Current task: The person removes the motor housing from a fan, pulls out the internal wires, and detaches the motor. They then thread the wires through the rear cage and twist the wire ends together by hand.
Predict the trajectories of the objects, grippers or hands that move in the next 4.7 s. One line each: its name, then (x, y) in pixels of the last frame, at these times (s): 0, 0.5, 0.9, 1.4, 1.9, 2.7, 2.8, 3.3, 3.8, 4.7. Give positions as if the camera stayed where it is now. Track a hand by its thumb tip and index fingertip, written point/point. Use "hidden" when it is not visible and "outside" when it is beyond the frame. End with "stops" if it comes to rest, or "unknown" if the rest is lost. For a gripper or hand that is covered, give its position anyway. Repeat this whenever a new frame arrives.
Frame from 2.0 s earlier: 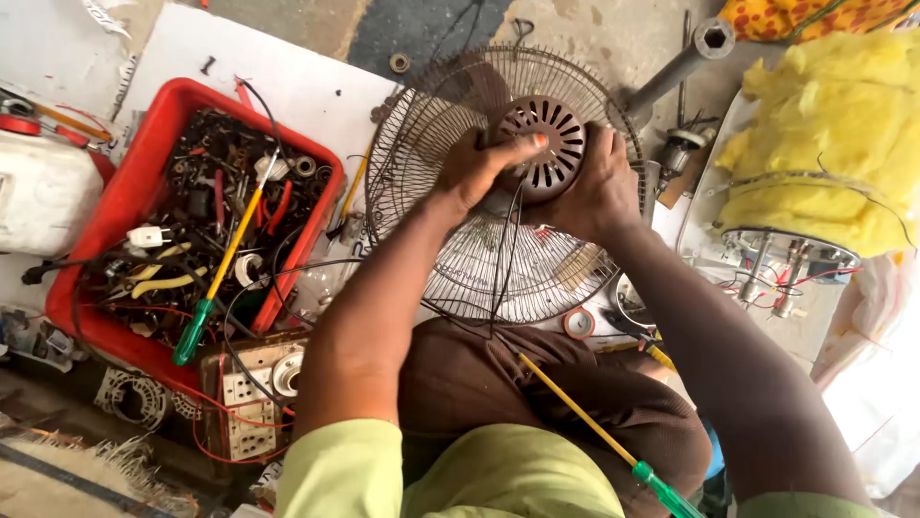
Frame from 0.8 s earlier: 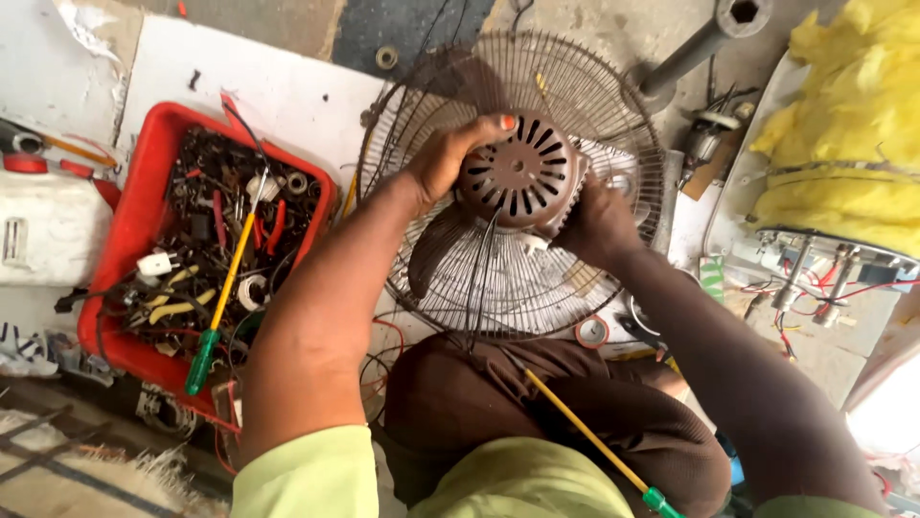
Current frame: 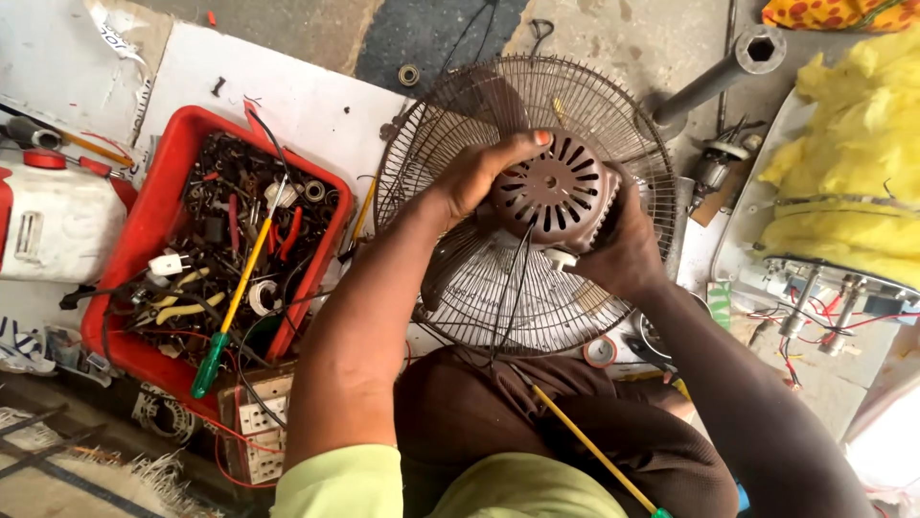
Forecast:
left hand: (536, 141)/(543, 159) (521, 141)/(533, 160) (533, 140)/(530, 167) (539, 146)/(542, 165) (537, 146)/(542, 163) (521, 148)/(523, 162) (522, 146)/(527, 155) (510, 146)/(510, 167) (615, 212)/(567, 143) (594, 239)/(594, 148)
right hand: (552, 266)/(603, 156) (547, 266)/(589, 151) (543, 259)/(604, 162) (534, 258)/(592, 182) (550, 246)/(603, 182) (549, 247)/(594, 186) (548, 253)/(598, 191) (612, 221)/(600, 189) (593, 235)/(577, 190) (591, 211)/(587, 208)

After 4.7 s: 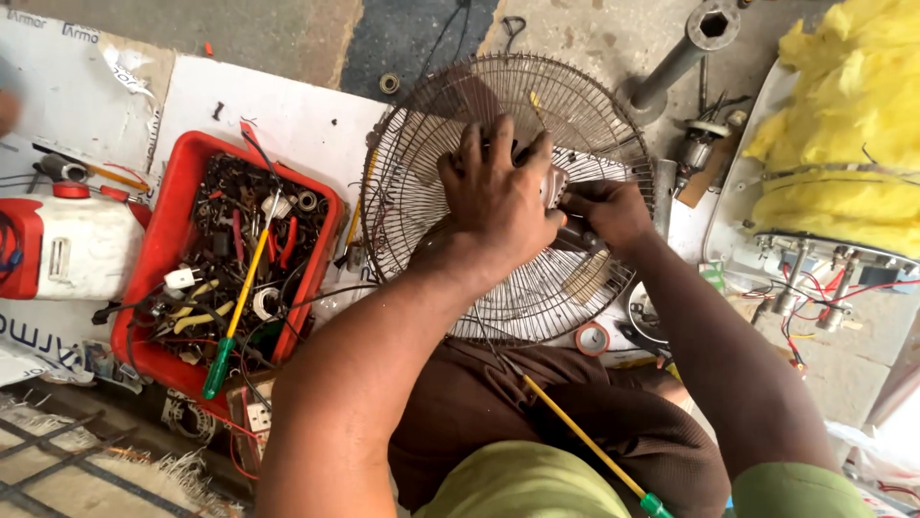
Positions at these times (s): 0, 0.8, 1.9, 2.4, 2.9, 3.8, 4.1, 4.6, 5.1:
brown fan with wire cage and motor housing: (507, 194) (515, 194) (476, 181) (473, 177) (466, 165) (465, 180) (490, 172) (470, 173) (490, 177)
left hand: (557, 224)/(547, 137) (385, 225)/(364, 216) (397, 213)/(284, 70) (375, 209)/(314, 59) (374, 195)/(316, 56) (419, 204)/(281, 52) (445, 186)/(305, 46) (410, 183)/(292, 57) (388, 219)/(322, 82)
right hand: (567, 199)/(564, 196) (547, 242)/(581, 210) (646, 240)/(652, 211) (579, 289)/(576, 231) (622, 233)/(599, 192) (700, 221)/(651, 190) (744, 152)/(681, 130) (770, 120)/(675, 114) (715, 223)/(634, 208)

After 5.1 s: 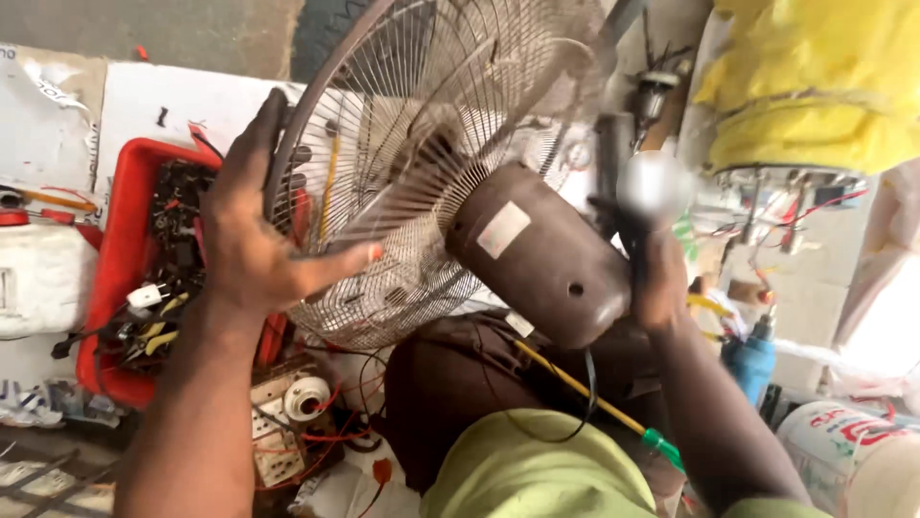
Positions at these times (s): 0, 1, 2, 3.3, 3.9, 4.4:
brown fan with wire cage and motor housing: (467, 187) (488, 158) (489, 141) (490, 170) (485, 166) (481, 173)
small black oscillation knob: hidden hidden (284, 267) (581, 300) (538, 308) (528, 316)
left hand: (375, 239)/(296, 108) (172, 158)/(173, 161) (292, 257)/(277, 242) (557, 335)/(494, 263) (543, 338)/(469, 271) (547, 343)/(464, 273)
right hand: (677, 209)/(600, 204) (546, 268)/(576, 165) (523, 263)/(563, 182) (600, 312)/(610, 303) (564, 322)/(575, 315) (531, 346)/(534, 326)

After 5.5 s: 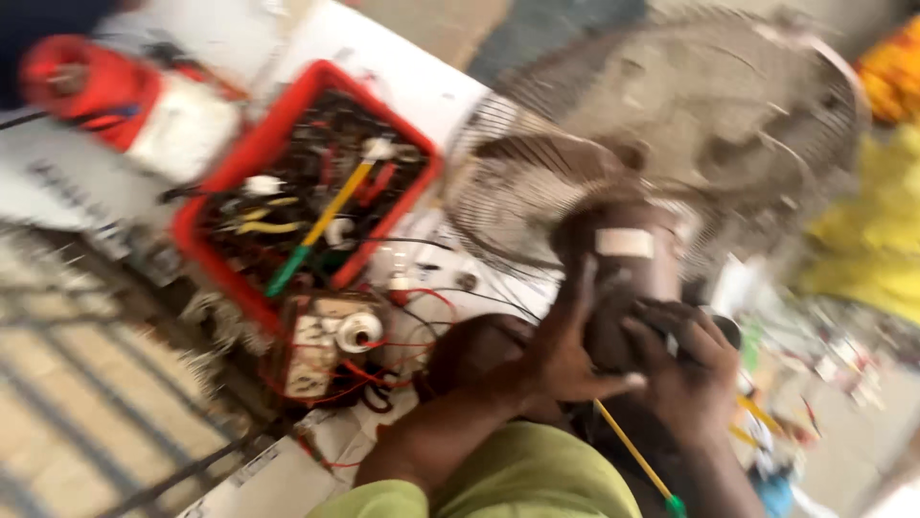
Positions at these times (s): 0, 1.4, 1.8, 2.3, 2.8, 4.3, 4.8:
brown fan with wire cage and motor housing: (632, 187) (584, 202) (586, 194) (581, 191) (572, 184) (582, 177) (582, 177)
small black oscillation knob: hidden (641, 303) (661, 269) (654, 279) (650, 283) (657, 265) (664, 269)
left hand: (633, 377)/(579, 251) (645, 169)/outside (621, 123)/outside (658, 185)/(642, 153) (683, 288)/(665, 276) (669, 273)/(651, 265) (683, 279)/(675, 267)
right hand: (630, 334)/(643, 307) (617, 337)/(682, 259) (666, 294)/(710, 270) (649, 308)/(706, 266) (649, 308)/(707, 266) (646, 298)/(703, 258) (651, 297)/(707, 257)

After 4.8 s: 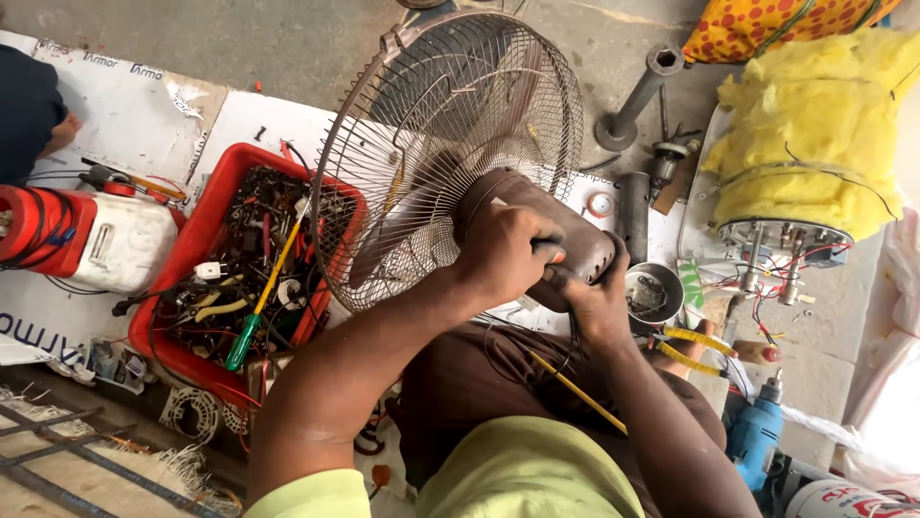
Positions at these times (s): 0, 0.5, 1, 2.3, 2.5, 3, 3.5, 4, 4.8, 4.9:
brown fan with wire cage and motor housing: (467, 184) (496, 194) stops
small black oscillation knob: (546, 246) (601, 244) (597, 239) (606, 242) (608, 239) (605, 238) (603, 236) (612, 244) stops
left hand: (564, 251)/(556, 241) (488, 184)/(463, 72) (482, 185)/(459, 66) (493, 176)/(466, 64) (493, 179)/(466, 66) (492, 177)/(468, 63) stops
right hand: (549, 274)/(596, 229) (598, 276)/(625, 234) (583, 251)/(596, 236) (594, 258)/(614, 192) (596, 255)/(636, 201) (605, 259)/(623, 212) (600, 261)/(613, 206) (588, 259)/(629, 201) (589, 257)/(620, 216) (585, 252)/(611, 220)

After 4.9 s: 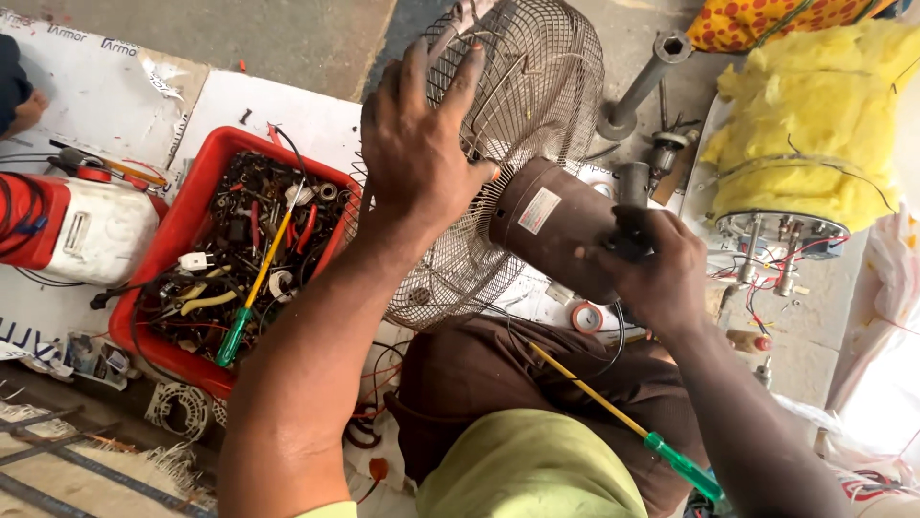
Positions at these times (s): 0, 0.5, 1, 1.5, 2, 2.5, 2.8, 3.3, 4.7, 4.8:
brown fan with wire cage and motor housing: (500, 186) (502, 186) (500, 188) (482, 156) (485, 136) (481, 135) (436, 111) (449, 164) (440, 167) (437, 166)
small black oscillation knob: (611, 240) (607, 239) (602, 247) (563, 179) (553, 134) (553, 165) hidden hidden hidden hidden
thin black fan power cord: (575, 378) (575, 378) (575, 378) (558, 344) (89, 338) (268, 294) (351, 233) (433, 45) (719, 276) (724, 281)
left hand: (495, 169)/(475, 48) (494, 168)/(471, 49) (493, 169)/(462, 52) (579, 366)/(572, 358) outside outside outside outside (488, 173)/(489, 124) (499, 178)/(499, 150)
right hand: (588, 247)/(615, 214) (602, 251)/(604, 234) (595, 288)/(611, 220) (552, 217)/(586, 163) (539, 171)/(578, 128) (543, 203)/(577, 156) (445, 141)/(482, 75) (437, 152)/(460, 93) unknown

